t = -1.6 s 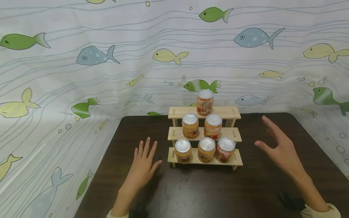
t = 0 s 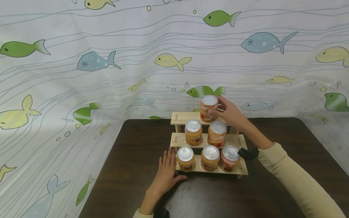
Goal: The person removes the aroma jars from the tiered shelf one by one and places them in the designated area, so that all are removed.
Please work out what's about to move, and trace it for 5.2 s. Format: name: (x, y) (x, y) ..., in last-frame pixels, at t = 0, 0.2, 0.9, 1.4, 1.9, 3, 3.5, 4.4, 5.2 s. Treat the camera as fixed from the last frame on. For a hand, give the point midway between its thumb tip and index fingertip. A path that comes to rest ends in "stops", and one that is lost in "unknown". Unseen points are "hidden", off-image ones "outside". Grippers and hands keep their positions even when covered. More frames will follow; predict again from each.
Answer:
orange aroma jar with silver lid: (209, 108) (209, 108) (211, 108) (244, 104) (270, 115) (265, 135) (263, 139) (260, 137) (260, 137)
right hand: (208, 103) (205, 103) (206, 103) (240, 99) (267, 109) (263, 130) (264, 135) (266, 128) (252, 126)

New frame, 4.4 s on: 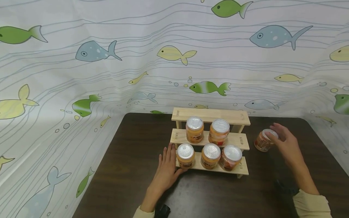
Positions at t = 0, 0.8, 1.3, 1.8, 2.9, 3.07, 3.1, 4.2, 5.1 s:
orange and red aroma jar with silver lid: (219, 132) (219, 132) (219, 132) (219, 132) (219, 131) (219, 132) (219, 132) (224, 133) (236, 134)
right hand: (270, 128) (256, 126) (239, 129) (229, 128) (216, 127) (216, 128) (215, 128) (220, 128) (235, 128)

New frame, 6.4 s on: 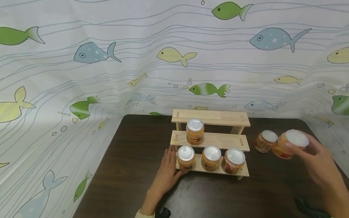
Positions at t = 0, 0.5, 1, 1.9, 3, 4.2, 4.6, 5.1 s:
right hand: (288, 138) (294, 138) (292, 137) (284, 140) (294, 129) (211, 128) (206, 128) (201, 127)

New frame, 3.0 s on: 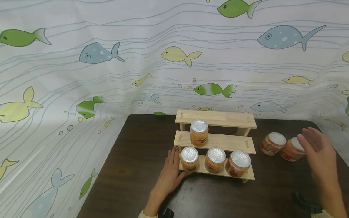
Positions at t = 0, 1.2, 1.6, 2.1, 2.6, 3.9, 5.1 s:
yellow-orange aroma jar with silver lid: (199, 133) (199, 133) (199, 133) (199, 133) (199, 133) (198, 134) (209, 129)
right hand: (304, 132) (216, 129) (210, 129) (205, 129) (202, 129) (195, 130) (207, 126)

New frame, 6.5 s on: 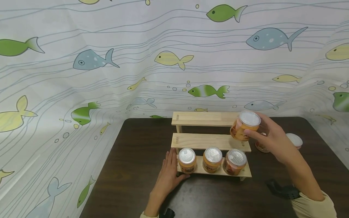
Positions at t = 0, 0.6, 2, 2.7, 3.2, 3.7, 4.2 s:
yellow-orange aroma jar with silver lid: (245, 126) (264, 136) (272, 151) (269, 154) stops
right hand: (245, 122) (266, 131) (274, 147) (272, 151) (270, 152) (274, 149) (268, 153)

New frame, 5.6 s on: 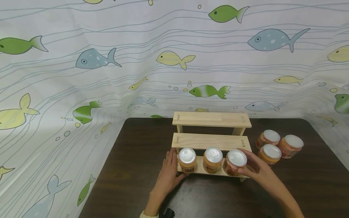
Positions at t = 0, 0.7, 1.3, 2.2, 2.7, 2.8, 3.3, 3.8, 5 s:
reddish-orange aroma jar with silver lid: (235, 162) (234, 162) (234, 162) (259, 165) (279, 164) (287, 164) (301, 164) (300, 162) (293, 164)
right hand: (237, 159) (229, 157) (228, 157) (255, 160) (274, 159) (281, 159) (297, 157) (298, 154) (291, 157)

